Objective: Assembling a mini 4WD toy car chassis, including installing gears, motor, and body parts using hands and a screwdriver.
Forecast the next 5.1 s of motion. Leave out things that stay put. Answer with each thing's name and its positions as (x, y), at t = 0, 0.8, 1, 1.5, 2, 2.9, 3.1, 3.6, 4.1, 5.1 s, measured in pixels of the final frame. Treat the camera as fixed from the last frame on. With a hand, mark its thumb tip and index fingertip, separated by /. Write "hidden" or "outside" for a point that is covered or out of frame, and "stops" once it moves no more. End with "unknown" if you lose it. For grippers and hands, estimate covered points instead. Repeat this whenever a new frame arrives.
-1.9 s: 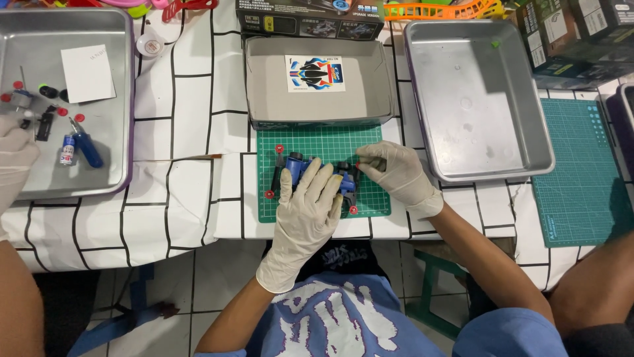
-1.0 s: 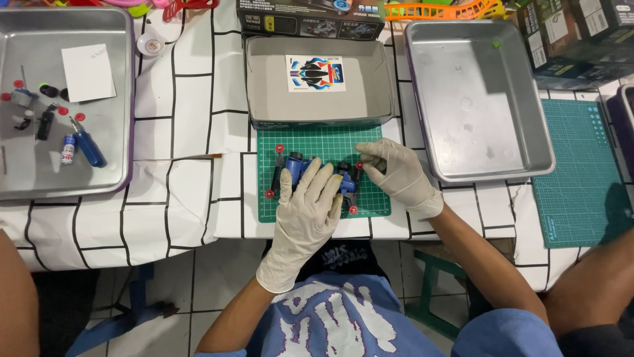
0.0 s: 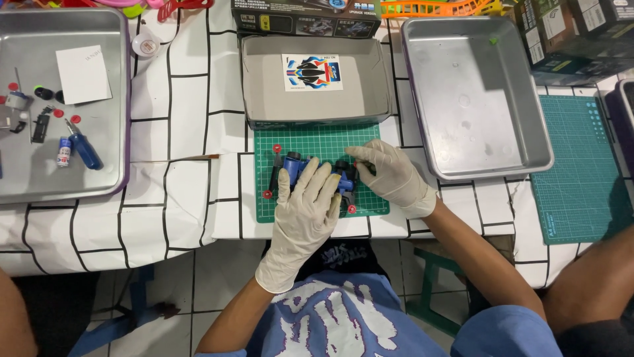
blue-handled screwdriver: (83, 148) (83, 148) (83, 148) (83, 148) (83, 148) (77, 145) (74, 150) (368, 193) (388, 130) (377, 138)
left hand: (339, 194)/(339, 176) (340, 192)/(337, 175) (340, 193)/(338, 176) (341, 193)/(339, 169) (335, 192)/(339, 177) (82, 161)/(87, 180) (86, 164)/(86, 183) (368, 215)/(363, 224) (361, 191)/(360, 169) (357, 197)/(356, 171)
right hand: (362, 163)/(349, 149) (364, 164)/(347, 152) (363, 164)/(346, 151) (364, 163)/(350, 153) (378, 163)/(372, 148) (378, 173)/(368, 164) (381, 171)/(372, 163) (380, 184)/(373, 174) (376, 139)/(375, 121) (368, 143)/(360, 127)

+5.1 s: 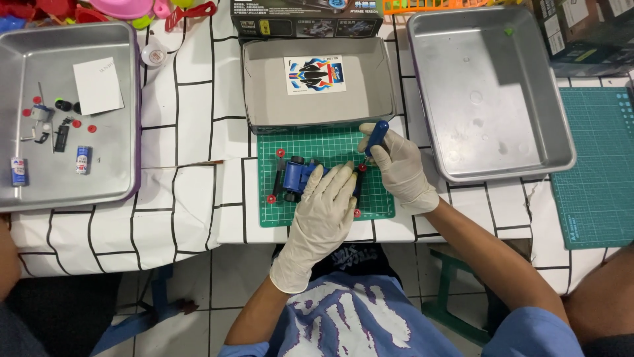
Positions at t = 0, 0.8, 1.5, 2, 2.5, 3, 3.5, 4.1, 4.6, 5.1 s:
blue mini 4WD toy car: (318, 181) (319, 181) (320, 182) (322, 182) (317, 167) stops
blue-handled screwdriver: (375, 140) (376, 146) (370, 147) (371, 149) (382, 174) (373, 172) (374, 176) (370, 180) (369, 187) (368, 194)
left hand: (358, 200)/(357, 174) (352, 203)/(352, 179) (355, 204)/(353, 179) (353, 207)/(355, 182) (349, 189)/(352, 164) stops
right hand: (367, 145)/(360, 129) (381, 139)/(376, 116) (369, 143)/(368, 117) (369, 145)/(375, 116) (379, 169)/(384, 140) (371, 169)/(369, 143) (378, 171)/(374, 149) (370, 174)/(363, 159) (363, 203)/(365, 180) (354, 199)/(364, 184)

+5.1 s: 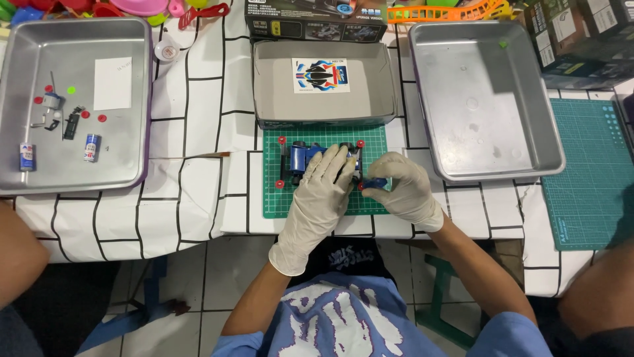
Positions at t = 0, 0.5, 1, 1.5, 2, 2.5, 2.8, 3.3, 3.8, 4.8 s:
blue-handled screwdriver: (372, 183) (316, 108) (288, 114) (285, 119) (286, 116) (287, 116) (286, 115) (279, 116) (269, 119) (282, 165)
left hand: (351, 182)/(354, 158) (352, 183)/(355, 160) (350, 180)/(351, 166) (349, 184)/(350, 172) (348, 182)/(351, 167) (348, 180)/(350, 167) (350, 181)/(351, 168) (348, 181)/(351, 169) (350, 176)/(348, 168) (347, 183)/(346, 176)
right hand: (357, 192)/(368, 177) (311, 103)/(309, 86) (283, 113)/(278, 92) (276, 119)/(273, 100) (278, 114)/(274, 97) (278, 114)/(273, 94) (278, 114)/(273, 95) (269, 120)/(258, 95) (265, 123)/(248, 103) (279, 163)/(272, 151)

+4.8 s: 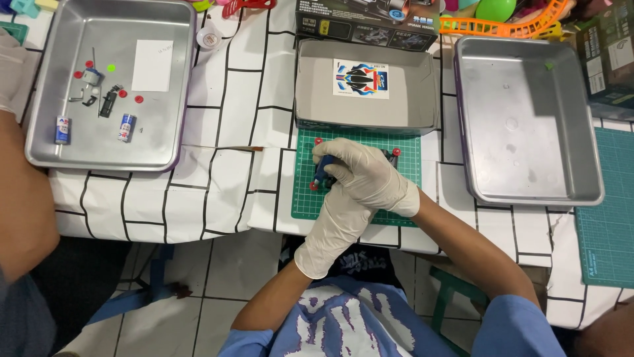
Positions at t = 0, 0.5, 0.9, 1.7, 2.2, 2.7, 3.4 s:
blue-handled screwdriver: (323, 169) (322, 172) (320, 177) (334, 175) (386, 191) (176, 127) (145, 131)
left hand: (376, 191)/(376, 184) (374, 191)/(373, 185) (371, 192)/(370, 187) (366, 192)/(364, 188) (402, 200)/(397, 194) (189, 124)/(183, 121) (152, 128)/(136, 127)
right hand: (321, 166)/(315, 153) (319, 169)/(311, 157) (309, 181)/(299, 164) (326, 185)/(327, 166) (398, 208)/(409, 212) (383, 203)/(385, 184) (390, 197)/(394, 178)

